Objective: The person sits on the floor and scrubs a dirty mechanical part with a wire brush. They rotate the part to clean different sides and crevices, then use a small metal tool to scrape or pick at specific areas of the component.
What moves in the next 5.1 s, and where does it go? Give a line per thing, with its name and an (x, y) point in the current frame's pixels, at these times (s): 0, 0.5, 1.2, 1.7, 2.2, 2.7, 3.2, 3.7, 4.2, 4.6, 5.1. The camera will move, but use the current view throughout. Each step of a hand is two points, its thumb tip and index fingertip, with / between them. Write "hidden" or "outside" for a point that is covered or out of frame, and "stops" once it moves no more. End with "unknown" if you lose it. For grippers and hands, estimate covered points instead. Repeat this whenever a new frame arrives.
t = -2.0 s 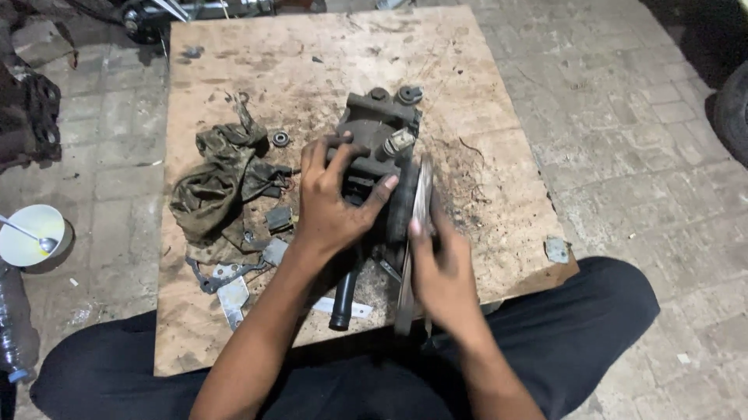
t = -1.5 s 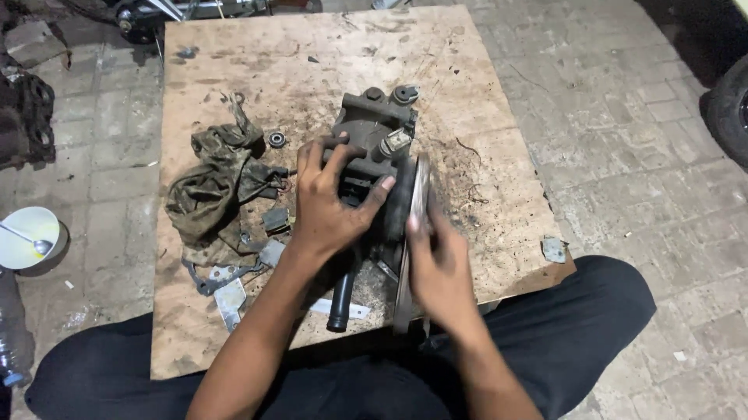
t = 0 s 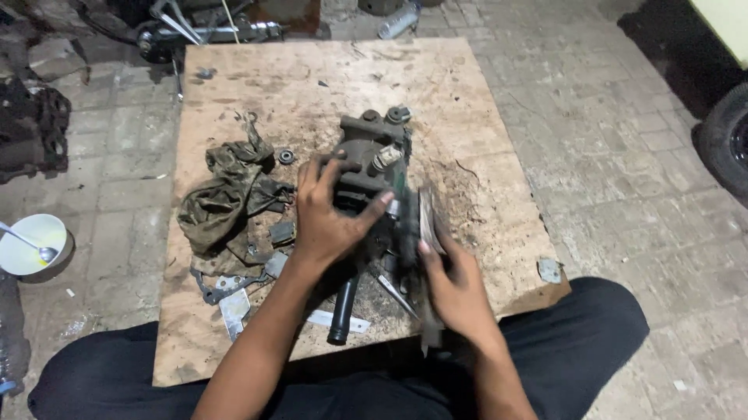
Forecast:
wooden-handled wire brush: (425, 254) (443, 245) (422, 214) (422, 206) (421, 190) (427, 186) (427, 183) (429, 180) (422, 205) (426, 242) (423, 232)
right hand: (421, 252)/(420, 221) (453, 239)/(455, 206) (420, 204)/(427, 174) (417, 191)/(425, 167) (416, 181)/(423, 164) (429, 177)/(439, 156) (435, 169)/(439, 155) (433, 165)/(440, 147) (415, 200)/(425, 171) (422, 243)/(432, 209) (415, 238)/(424, 195)

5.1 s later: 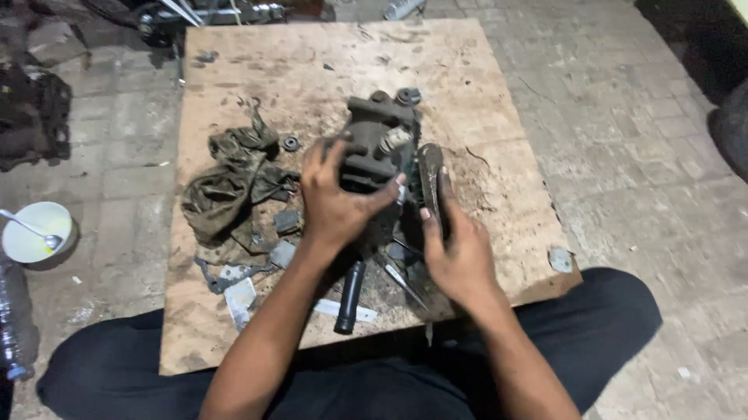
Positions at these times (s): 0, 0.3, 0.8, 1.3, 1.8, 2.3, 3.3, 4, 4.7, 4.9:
wooden-handled wire brush: (435, 213) (426, 165) (450, 154) (447, 160) (435, 185) (429, 207) (418, 248) (426, 208) (405, 259) (431, 204)
right hand: (426, 220)/(437, 175) (418, 163)/(434, 120) (441, 151)/(461, 119) (446, 145)/(458, 109) (431, 174)/(442, 148) (427, 202)/(419, 194) (409, 252)/(438, 209) (417, 210)/(437, 172) (403, 254)/(405, 225) (430, 192)/(432, 175)

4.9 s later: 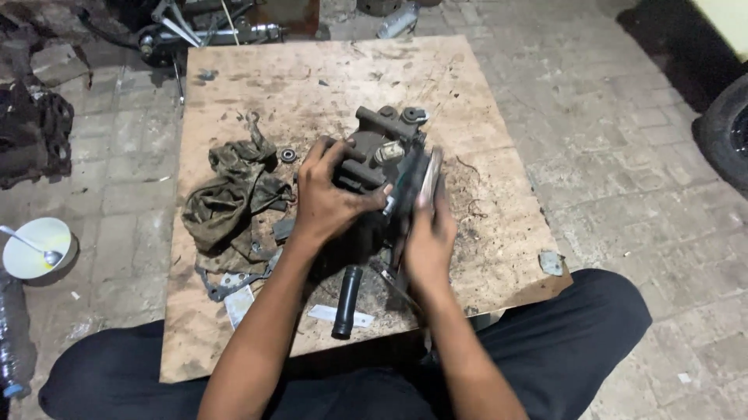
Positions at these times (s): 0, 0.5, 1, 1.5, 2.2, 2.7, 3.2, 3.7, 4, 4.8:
dirty gray metal compressor with green label: (374, 165) (376, 160) (375, 156) (376, 154) (376, 158) (374, 157) (373, 150) (377, 153) (369, 161) (353, 148)
wooden-handled wire brush: (420, 208) (426, 195) (430, 196) (421, 210) (407, 233) (411, 226) (415, 211) (421, 212) (402, 265) (401, 181)
left hand: (389, 188)/(360, 161) (386, 188)/(359, 159) (387, 181)/(357, 155) (391, 186)/(360, 157) (390, 184)/(358, 156) (389, 184)/(359, 156) (387, 179)/(355, 154) (390, 182)/(356, 155) (366, 159)/(337, 142) (342, 144)/(317, 133)
right hand: (418, 196)/(420, 180) (420, 180)/(430, 155) (421, 190)/(431, 162) (414, 211)/(430, 168) (403, 213)/(413, 198) (419, 204)/(407, 201) (415, 193)/(425, 193) (425, 195)/(434, 179) (403, 258)/(413, 236) (396, 168)/(403, 149)

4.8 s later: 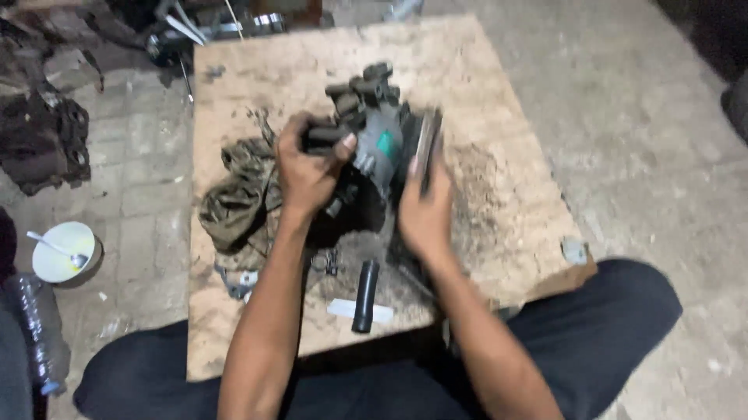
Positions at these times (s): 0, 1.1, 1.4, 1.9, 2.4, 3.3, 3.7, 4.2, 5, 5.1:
dirty gray metal compressor with green label: (367, 140) (365, 136) (366, 132) (366, 137) (357, 137) (342, 134) (346, 133) (351, 135) stops
wooden-handled wire brush: (417, 173) (415, 194) (416, 211) (408, 236) (399, 221) (395, 183) (400, 191) (405, 167) (403, 197) (406, 164)
left hand: (356, 136)/(331, 126) (363, 134)/(335, 128) (366, 140)/(331, 131) (368, 141)/(336, 131) (327, 131)/(310, 132) (315, 125)/(302, 136) (323, 125)/(305, 131) (332, 132)/(312, 136) stops
right hand: (412, 159)/(418, 140) (408, 191)/(407, 162) (406, 210)/(412, 173) (405, 233)/(419, 197) (387, 219)/(404, 177) (391, 192)/(406, 152) (394, 197)/(412, 159) (397, 169)/(409, 130) (394, 200)/(414, 170) (399, 166)/(419, 128)

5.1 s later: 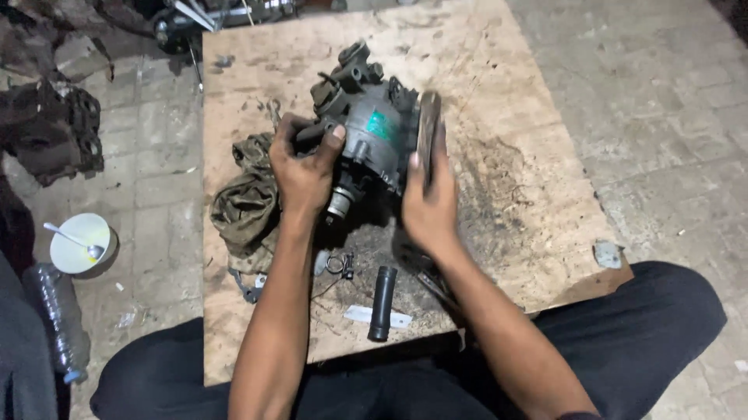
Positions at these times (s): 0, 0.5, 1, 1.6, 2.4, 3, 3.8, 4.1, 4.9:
dirty gray metal compressor with green label: (366, 129) (374, 127) (371, 134) (371, 136) (352, 133) (352, 133) (380, 135) (382, 133) (400, 136)
wooden-handled wire brush: (422, 161) (440, 126) (428, 118) (416, 175) (435, 169) (412, 138) (437, 137) (445, 109) (456, 175)
left hand: (344, 128)/(321, 132) (357, 129)/(329, 127) (358, 137)/(329, 133) (365, 133)/(336, 128) (319, 123)/(305, 135) (351, 129)/(322, 133) (388, 149)/(352, 136) (403, 155)/(366, 141) (429, 163)/(393, 143)
right hand: (415, 162)/(437, 122) (431, 126)/(449, 84) (421, 122)/(440, 77) (411, 181)/(422, 128) (432, 174)/(441, 122) (405, 131)/(414, 90) (430, 136)/(443, 103) (440, 105)/(452, 76) (446, 168)/(453, 145)

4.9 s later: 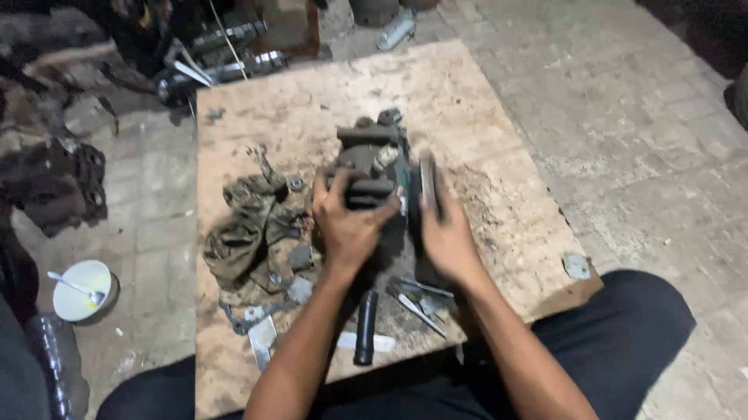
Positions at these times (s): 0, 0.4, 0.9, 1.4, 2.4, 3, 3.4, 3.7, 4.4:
dirty gray metal compressor with green label: (372, 175) (368, 168) (363, 171) (350, 166) (375, 180) (369, 176) (363, 177) (369, 179) (370, 175)
wooden-handled wire brush: (429, 205) (424, 164) (415, 147) (403, 148) (426, 128) (417, 163) (404, 134) (432, 182) (400, 118)
left hand: (401, 197)/(366, 183) (396, 190)/(363, 178) (395, 190)/(361, 180) (391, 183)/(351, 176) (393, 201)/(362, 182) (388, 198)/(356, 176) (387, 204)/(356, 179) (387, 206)/(355, 183) (393, 201)/(362, 176)
right hand: (417, 200)/(425, 178) (415, 162)/(425, 150) (411, 152)/(420, 125) (392, 148)/(399, 126) (411, 138)/(410, 128) (406, 174)/(413, 129) (405, 141)/(415, 97) (429, 190)/(437, 150) (396, 128)/(392, 84)

